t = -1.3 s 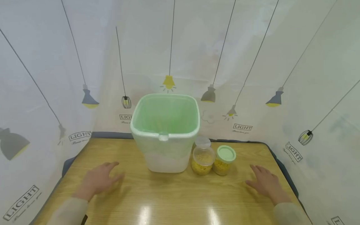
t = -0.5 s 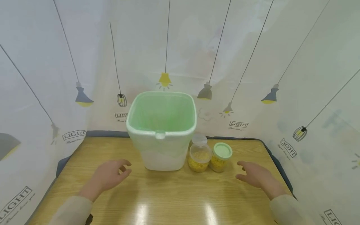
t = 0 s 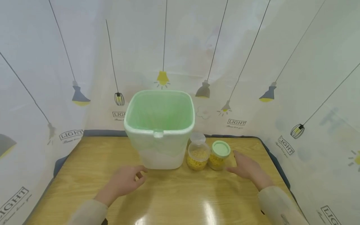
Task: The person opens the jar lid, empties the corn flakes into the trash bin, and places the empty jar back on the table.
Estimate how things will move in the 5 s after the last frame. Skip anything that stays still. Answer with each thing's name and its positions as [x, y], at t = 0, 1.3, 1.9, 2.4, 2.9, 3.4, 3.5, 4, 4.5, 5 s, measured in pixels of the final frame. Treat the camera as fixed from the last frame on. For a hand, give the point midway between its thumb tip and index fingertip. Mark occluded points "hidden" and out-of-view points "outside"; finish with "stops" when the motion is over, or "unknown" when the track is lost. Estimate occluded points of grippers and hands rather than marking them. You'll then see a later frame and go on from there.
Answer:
glass jar of corn flakes: [218, 159] [218, 159] [218, 159] [220, 160] [223, 167] [214, 181] [211, 183] [192, 189] [183, 193] hidden
light green jar lid: [221, 149] [221, 149] [221, 149] [224, 151] [227, 158] [217, 170] [213, 172] [194, 178] [184, 181] [185, 181]
left hand: [150, 172] [168, 182] [169, 183] [168, 184] [168, 182] [171, 181] [172, 180] [183, 173] [192, 179] [196, 181]
right hand: [227, 158] [217, 153] [217, 153] [218, 154] [221, 160] [211, 173] [208, 174] [190, 181] [180, 183] [180, 182]

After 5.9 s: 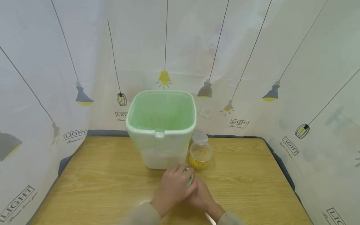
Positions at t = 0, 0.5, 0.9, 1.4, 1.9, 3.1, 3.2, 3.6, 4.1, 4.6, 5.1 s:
left hand: [193, 173] [199, 178] [195, 183] [196, 179] [198, 175] [194, 183] [194, 182] [192, 182] [191, 183] [194, 179] [192, 184]

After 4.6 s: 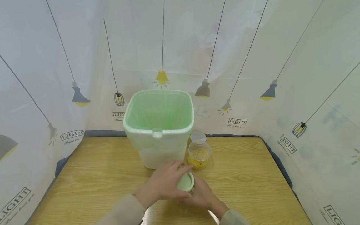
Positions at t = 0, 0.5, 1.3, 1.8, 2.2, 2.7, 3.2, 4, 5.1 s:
glass jar of corn flakes: [185, 193] [184, 194] [183, 193] [181, 191] [180, 189] stops
light green jar lid: [184, 181] [183, 183] [183, 180] [180, 176] [163, 179] [137, 176] [114, 175] [102, 179] [91, 176]
left hand: [192, 178] [190, 183] [191, 179] [187, 174] [170, 176] [144, 170] [122, 168] [106, 172] [96, 172]

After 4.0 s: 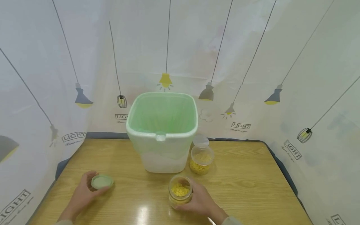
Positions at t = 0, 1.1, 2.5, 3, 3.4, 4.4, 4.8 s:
glass jar of corn flakes: [181, 192] [180, 192] [196, 180] [207, 164] [214, 148] [216, 122] [213, 119]
light green jar lid: [102, 182] [92, 179] stops
left hand: [107, 175] [96, 174] [139, 175] [145, 176] [142, 168] [127, 124] [130, 119]
right hand: [178, 188] [179, 188] [191, 177] [203, 161] [211, 146] [211, 124] [209, 120]

